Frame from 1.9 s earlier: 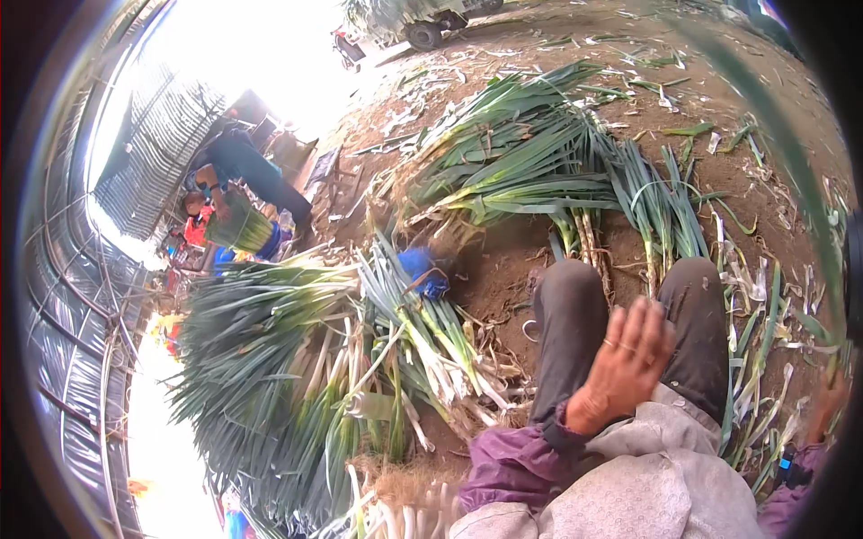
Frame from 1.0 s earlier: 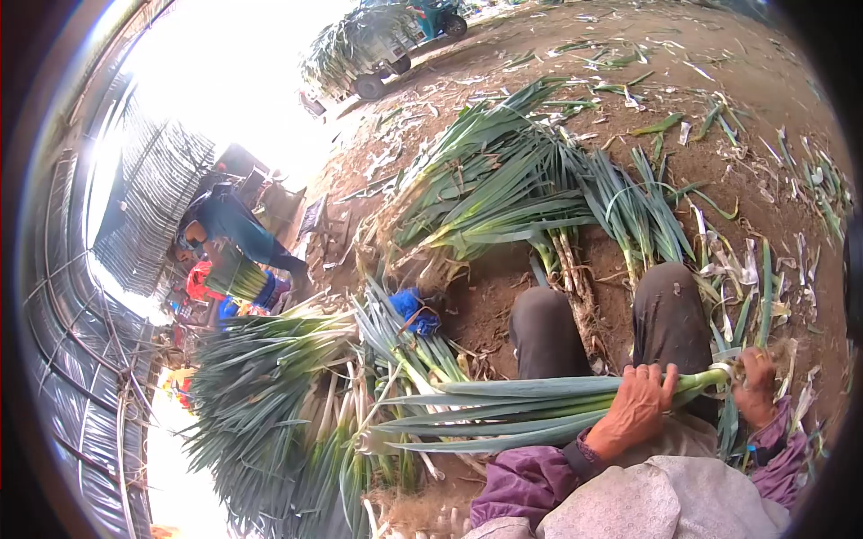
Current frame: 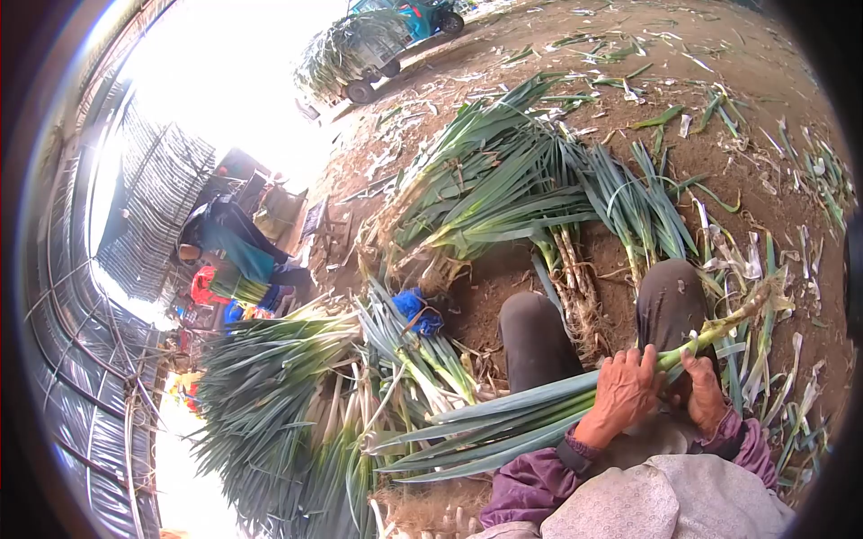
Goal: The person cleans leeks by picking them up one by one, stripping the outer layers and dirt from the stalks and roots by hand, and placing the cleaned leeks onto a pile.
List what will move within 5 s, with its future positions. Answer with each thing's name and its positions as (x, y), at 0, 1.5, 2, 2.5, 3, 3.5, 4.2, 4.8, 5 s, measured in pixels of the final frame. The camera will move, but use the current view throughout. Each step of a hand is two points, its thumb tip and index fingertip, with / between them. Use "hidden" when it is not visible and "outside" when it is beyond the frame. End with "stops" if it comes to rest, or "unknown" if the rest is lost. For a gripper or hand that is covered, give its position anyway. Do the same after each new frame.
large leek with long white stalk and bushy roots: (614, 380) (654, 366) (656, 368) (630, 381) (620, 398) (646, 419) (629, 367) (645, 370) (644, 371)
left hand: (658, 380)/(650, 348) (655, 379)/(654, 349) (644, 374)/(647, 355) (639, 382)/(641, 359) (650, 386)/(651, 369) (664, 414)/(671, 393) (624, 369)/(620, 351) (630, 369)/(627, 360) (628, 371)/(625, 362)
right hand: (689, 350)/(673, 368) (825, 344)/(810, 354) (754, 350)/(775, 328) (721, 346)/(727, 343) (791, 307)/(783, 305) (821, 319)/(819, 312) (793, 318)/(792, 313) (671, 370)/(677, 347) (675, 359)/(678, 345)

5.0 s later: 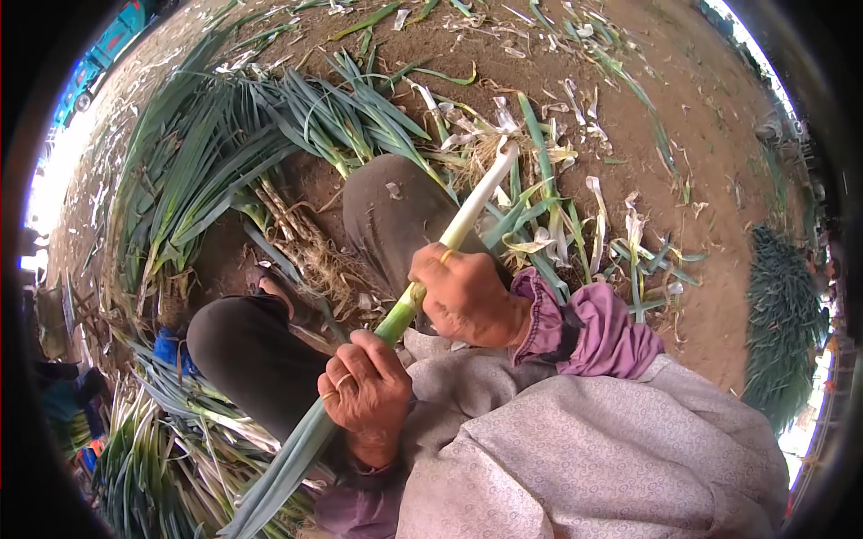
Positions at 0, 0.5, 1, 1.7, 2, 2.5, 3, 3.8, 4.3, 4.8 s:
large leek with long white stalk and bushy roots: (384, 334) (392, 347) (399, 349) (404, 347) (411, 341) (392, 352) (360, 359) (367, 361) (372, 362) (391, 368)
left hand: (362, 345)/(350, 336) (382, 360)/(368, 350) (396, 370)/(379, 353) (403, 369)/(384, 351) (417, 368)/(385, 338) (397, 369)/(360, 346) (359, 372)/(333, 352) (379, 358)/(350, 353) (376, 367)/(369, 381) (386, 370)/(372, 380)
right hand: (423, 294)/(418, 275) (429, 303)/(420, 292) (436, 315)/(431, 284) (436, 300)/(430, 280) (437, 320)/(432, 303) (527, 189)/(517, 204) (719, 154)/(710, 152) (407, 326)/(392, 307) (412, 329)/(412, 324) (436, 240)/(424, 238)

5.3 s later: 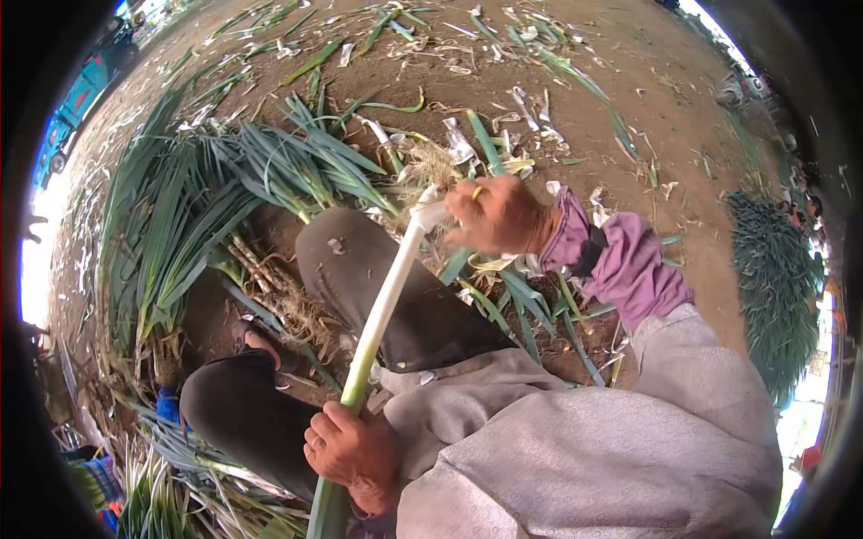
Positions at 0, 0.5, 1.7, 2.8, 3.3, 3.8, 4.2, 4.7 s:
large leek with long white stalk and bushy roots: (351, 404) (358, 399) (370, 447) (387, 435) (391, 436) (372, 451) outside outside
left hand: (354, 409)/(341, 415) (363, 411)/(348, 419) (355, 466)/(352, 441) (380, 444)/(373, 461) (392, 466)/(369, 452) (387, 472)/(369, 453) outside outside
right hand: (451, 233)/(457, 203) (504, 171)/(518, 172) (553, 106)/(541, 103) (467, 211)/(461, 220) (462, 207)/(459, 206) (428, 225)/(443, 239) (389, 217)/(386, 233) (321, 276)/(326, 281)

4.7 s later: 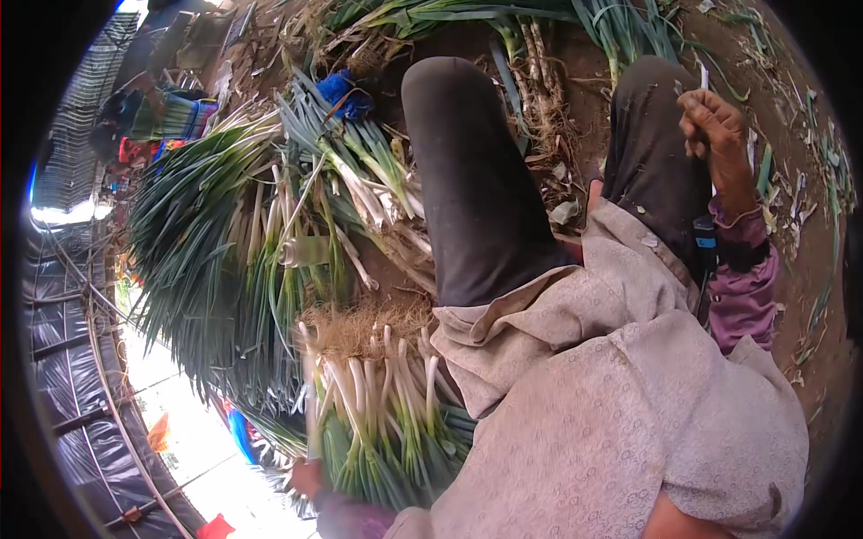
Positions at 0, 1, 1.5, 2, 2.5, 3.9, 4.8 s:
slender leek with a bent outer leaf: (696, 98) (696, 98) (696, 98) (746, 122) hidden (767, 111) (626, 30)
left hand: (313, 458)/(304, 460) (480, 53)/(437, 41) (485, 35)/(452, 32) (500, 42)/(460, 34) (764, 148)/(756, 100) (789, 160)/(789, 137) (669, 28)/(645, 30)
right hand: (690, 98)/(682, 105) (697, 194)/(699, 201) (663, 167)/(670, 178) (749, 215)/(748, 214) (821, 321)/(832, 307) (798, 194)/(784, 188) (776, 198)/(794, 178)

